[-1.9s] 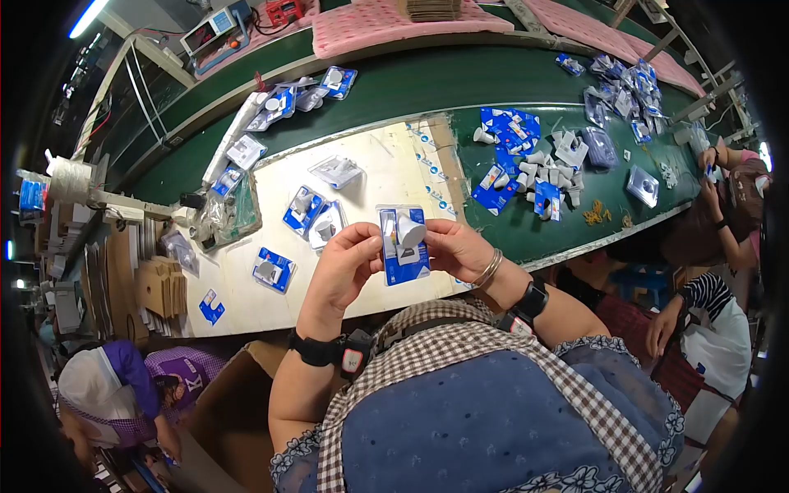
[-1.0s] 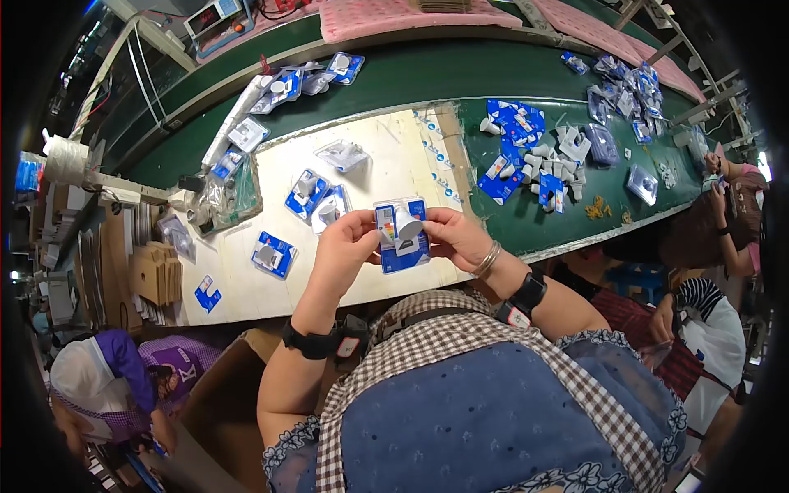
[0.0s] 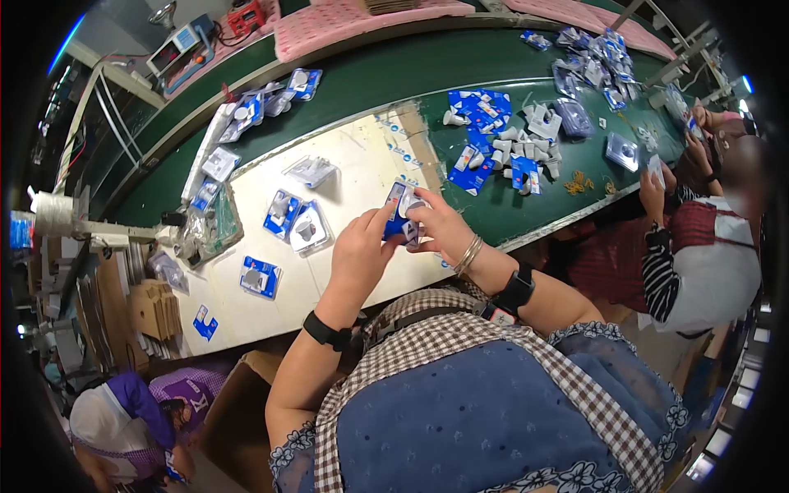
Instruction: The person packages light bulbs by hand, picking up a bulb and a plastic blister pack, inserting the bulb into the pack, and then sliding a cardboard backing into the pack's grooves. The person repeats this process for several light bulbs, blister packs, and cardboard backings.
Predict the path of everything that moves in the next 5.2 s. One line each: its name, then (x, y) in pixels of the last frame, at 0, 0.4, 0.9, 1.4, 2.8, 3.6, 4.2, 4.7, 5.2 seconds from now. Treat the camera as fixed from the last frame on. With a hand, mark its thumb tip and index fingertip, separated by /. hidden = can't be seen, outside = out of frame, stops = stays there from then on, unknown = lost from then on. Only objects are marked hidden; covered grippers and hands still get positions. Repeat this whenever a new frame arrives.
clear bulb blister pack: (404, 214) (486, 176) (547, 164) (578, 197) (486, 155) (475, 155) (460, 155) (467, 144) (461, 150)
small white bulb: (413, 207) (495, 178) (548, 165) (581, 199) (492, 153) hidden hidden (471, 141) (466, 144)
left hand: (397, 234)/(392, 207) (474, 199)/(476, 184) (513, 135)/(512, 133) (616, 114)/(612, 107) (468, 166)/(461, 161) (454, 159)/(447, 157) (448, 161)/(442, 160) (457, 158)/(448, 158) (462, 163)/(453, 166)
right hand: (411, 211)/(413, 194) (483, 179)/(495, 166) (541, 169)/(553, 164) (573, 195)/(581, 187) (482, 160)/(503, 154) (475, 148)/(487, 136) (470, 157)/(469, 136) (465, 169)/(484, 118) (476, 165)/(478, 141)

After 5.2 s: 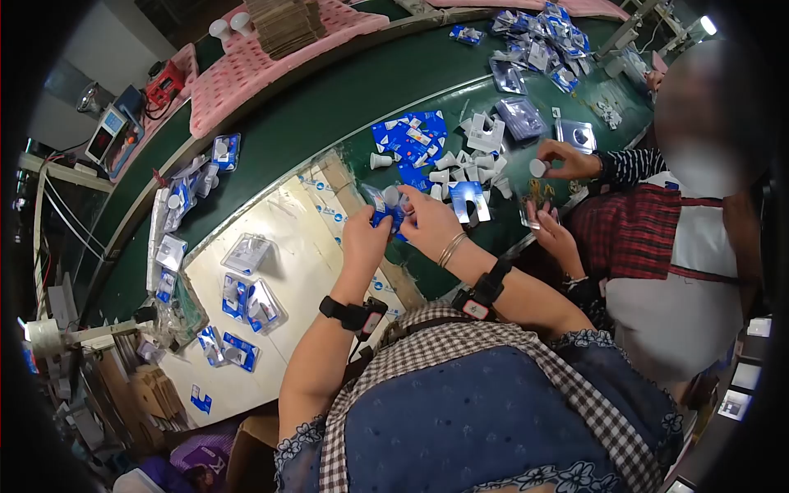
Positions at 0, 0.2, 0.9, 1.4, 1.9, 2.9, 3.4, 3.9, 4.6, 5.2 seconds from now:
clear bulb blister pack: (387, 205) (390, 199) (429, 184) (439, 199) (472, 203) (309, 476) hidden hidden hidden hidden
clear bulb blister pack: (240, 352) (240, 352) (240, 352) (240, 352) (240, 352) (240, 352) (239, 355) (254, 367) (317, 304) (360, 270)
small white bulb: (391, 196) (392, 186) (433, 197) (419, 189) (407, 182) hidden hidden hidden hidden hidden
left hand: (391, 220)/(382, 223) (396, 214)/(388, 220) (426, 205)/(428, 198) (436, 214)/(432, 196) (416, 191)/(402, 173) (309, 489)/(300, 492) (245, 395)/(228, 388) (243, 379)/(234, 356) (305, 330)/(285, 281) (349, 294)/(335, 259)
right hand: (405, 221)/(404, 190) (412, 209)/(419, 200) (440, 209)/(444, 201) (443, 217)/(446, 214) (482, 223)/(489, 223) (267, 365)/(261, 361) (243, 354)/(237, 337) (262, 375)/(241, 324) (313, 350)/(318, 274) (367, 296)/(365, 241)

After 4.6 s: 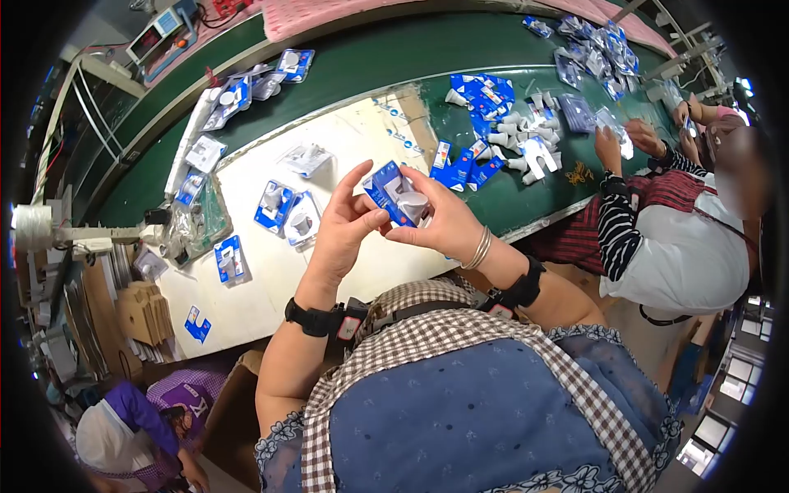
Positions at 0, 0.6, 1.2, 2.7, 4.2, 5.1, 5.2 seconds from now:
clear bulb blister pack: (398, 197) (444, 177) (477, 168) (514, 154) (280, 440) hidden hidden
small white bulb: hidden hidden hidden hidden (190, 298) (179, 310) (191, 309)
left hand: (389, 214)/(370, 167) (434, 193)/(422, 161) (461, 165)/(455, 161) (524, 171)/(516, 150) (285, 446)/(275, 451) (196, 327)/(200, 315) (198, 314)/(206, 303)
right hand: (390, 239)/(405, 168) (451, 198)/(455, 150) (480, 192)/(495, 147) (530, 162)/(542, 124) (282, 224)/(263, 204) (203, 291)/(208, 286) (220, 296)/(225, 281)

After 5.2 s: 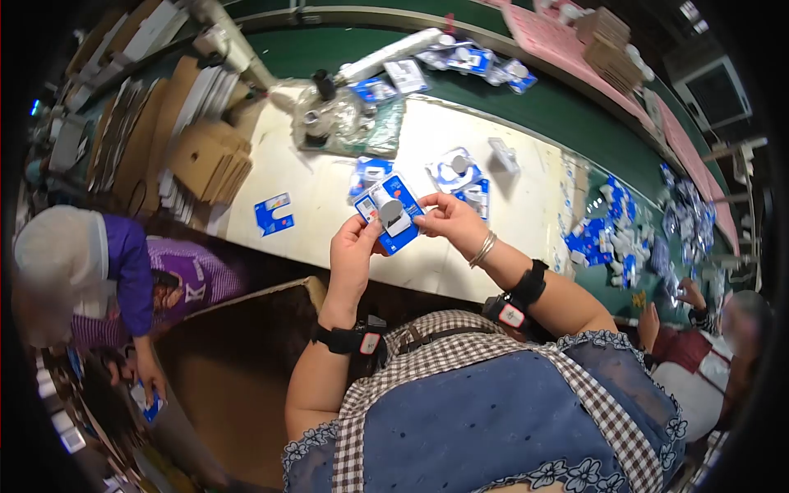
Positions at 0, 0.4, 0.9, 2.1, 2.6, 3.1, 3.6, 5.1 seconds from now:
clear bulb blister pack: (391, 213) (514, 230) (565, 242) (606, 237) (615, 243) (628, 256) (632, 274) (614, 269)
small white bulb: (391, 212) (557, 233) (616, 245) (645, 241) (649, 247) (651, 258) (657, 272) (644, 260)
left hand: (374, 220)/(382, 214) (525, 243)/(521, 225) (588, 243)/(582, 224) (625, 241)/(629, 228) (628, 260)/(633, 244) (637, 248)/(636, 246) (633, 224)/(627, 228) (628, 277)/(632, 275)
right hand: (415, 220)/(415, 208) (514, 268)/(550, 203) (593, 264)/(593, 224) (627, 249)/(625, 235) (632, 257)/(642, 245) (638, 265)/(651, 259) (644, 284)/(655, 273) (631, 274)/(623, 282)

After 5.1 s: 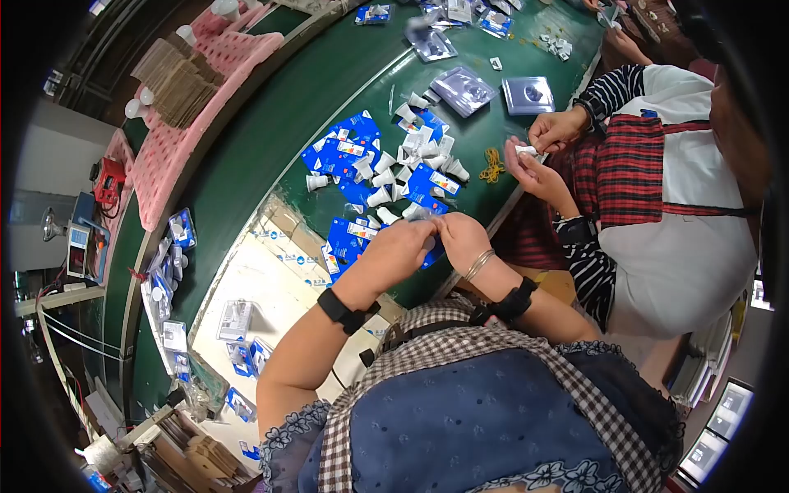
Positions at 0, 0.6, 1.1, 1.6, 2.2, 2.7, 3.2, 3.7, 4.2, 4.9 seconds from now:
clear bulb blister pack: (422, 222) (414, 220) (407, 224) (424, 213) (328, 300) outside hidden hidden hidden hidden
left hand: (425, 247)/(431, 234) (414, 250)/(421, 233) (412, 252)/(410, 248) (360, 254)/(364, 245) (319, 314)/(315, 288) outside (309, 479)/(301, 473) (294, 437)/(290, 430) (296, 409)/(295, 401) (295, 390)/(296, 383)
right hand: (436, 219)/(442, 231) (430, 218)/(436, 222) (422, 223)/(426, 220) (440, 210)/(442, 208) (363, 326)/(341, 292) (361, 295)/(351, 288) (397, 141)/(406, 139) (408, 149)/(420, 126) (411, 142)/(404, 135) (427, 110)/(422, 102)

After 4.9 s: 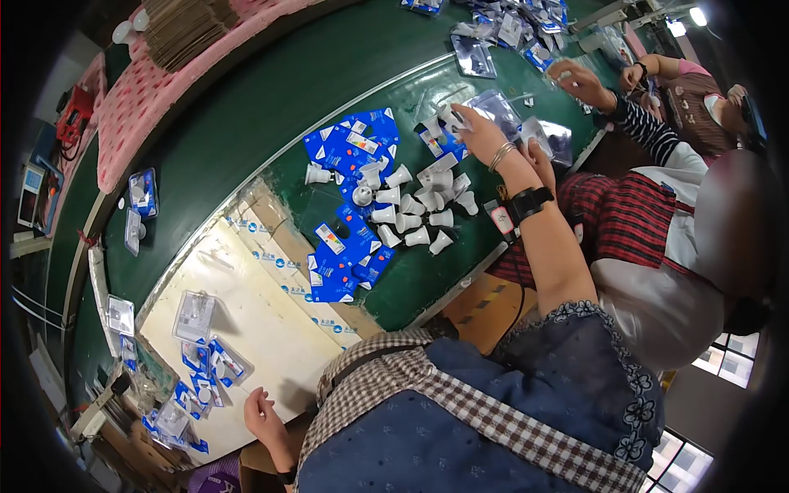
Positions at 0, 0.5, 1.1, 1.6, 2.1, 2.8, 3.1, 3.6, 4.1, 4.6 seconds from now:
clear bulb blister pack: (195, 316) (195, 316) (195, 316) (195, 316) (195, 316) (195, 316) (195, 320) (234, 403) (200, 463) (186, 450)
small white plastic parts: (452, 118) (453, 109) (481, 114) (547, 91) hidden hidden hidden hidden hidden hidden
right hand: (457, 132)/(452, 120) (464, 114)/(466, 111) (483, 114)/(476, 116) (549, 87)/(551, 91) unknown

